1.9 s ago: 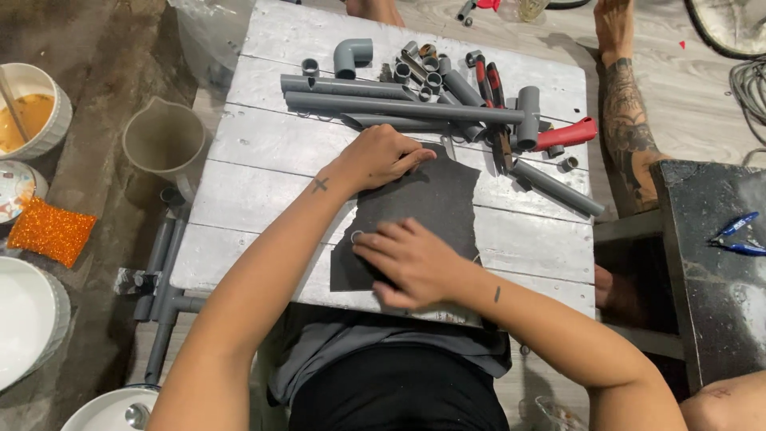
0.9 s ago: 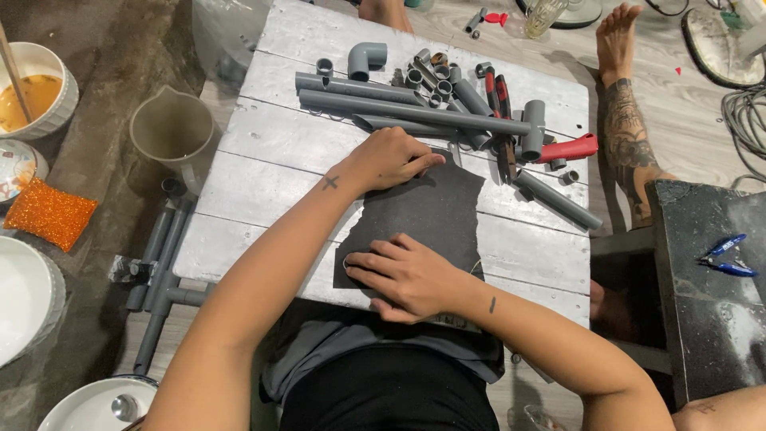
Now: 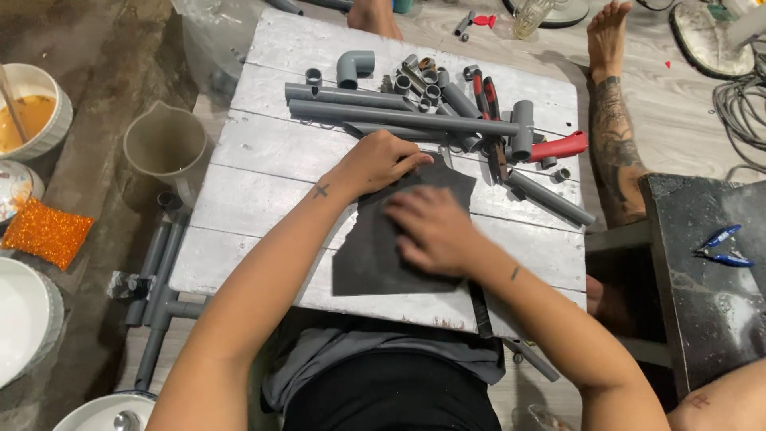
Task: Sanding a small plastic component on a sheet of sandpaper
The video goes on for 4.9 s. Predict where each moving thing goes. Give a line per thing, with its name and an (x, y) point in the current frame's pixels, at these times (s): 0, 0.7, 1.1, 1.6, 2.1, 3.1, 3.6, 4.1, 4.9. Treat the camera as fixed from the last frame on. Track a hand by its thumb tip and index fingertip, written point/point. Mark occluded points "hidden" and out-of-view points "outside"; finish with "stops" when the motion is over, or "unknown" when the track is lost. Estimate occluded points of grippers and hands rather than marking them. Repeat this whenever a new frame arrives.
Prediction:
black sandpaper sheet: (401, 230) (415, 220) stops
left hand: (429, 153)/(409, 168) (426, 152)/(404, 158) (425, 164)/(412, 165) (366, 263)/(359, 226) (368, 290)/(353, 244) (367, 291)/(354, 246) (367, 289)/(358, 243) (372, 288)/(369, 243) (372, 292)/(369, 247)
right hand: (397, 249)/(384, 216) (400, 253)/(391, 220) (435, 288)/(416, 250) (398, 308)/(404, 266) (392, 297)/(392, 255) (429, 281)/(427, 284) (435, 250)/(433, 254) (439, 248)/(439, 249) (400, 240)/(400, 242)

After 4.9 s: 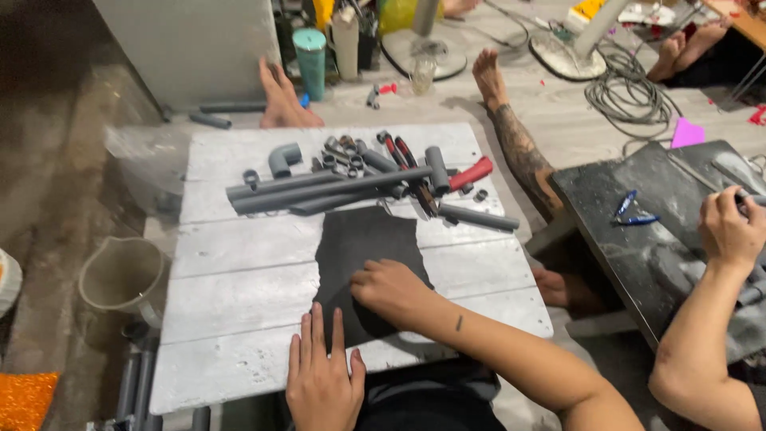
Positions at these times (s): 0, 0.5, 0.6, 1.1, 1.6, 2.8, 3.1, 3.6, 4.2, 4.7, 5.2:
right hand: (367, 295)/(368, 296) (375, 298)/(382, 300) (379, 277)/(381, 279) (374, 281)/(380, 283) (367, 295)/(375, 295) (387, 275)/(385, 274) (421, 276)/(405, 274) (426, 297)/(411, 302) (416, 306)/(408, 304) (430, 296)/(399, 283) (417, 303)/(403, 303)

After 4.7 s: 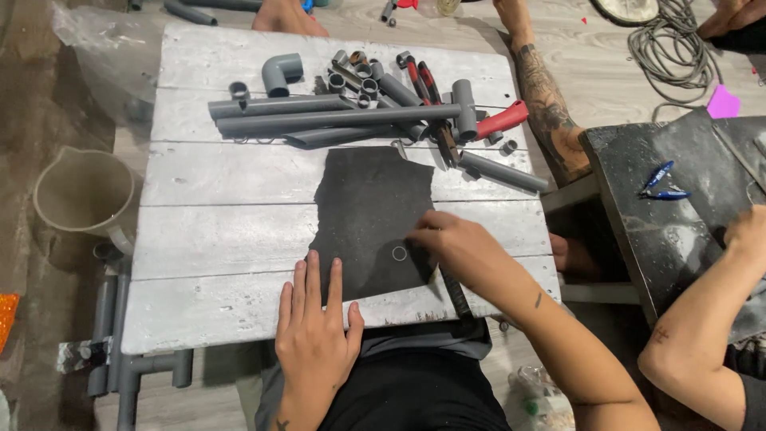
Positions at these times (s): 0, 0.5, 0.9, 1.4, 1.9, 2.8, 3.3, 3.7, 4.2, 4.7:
small gray plastic ring: (399, 254) (399, 247) (399, 242) (399, 236) (398, 246) hidden hidden hidden (381, 235) (383, 234)
right hand: (435, 256)/(403, 238) (420, 262)/(405, 261) (425, 269)/(412, 268) (424, 251)/(392, 243) (421, 256)/(410, 262) (425, 273)/(416, 277) (423, 271)/(413, 281) (428, 245)/(422, 251) (401, 236)/(392, 235) (388, 229)/(397, 238)

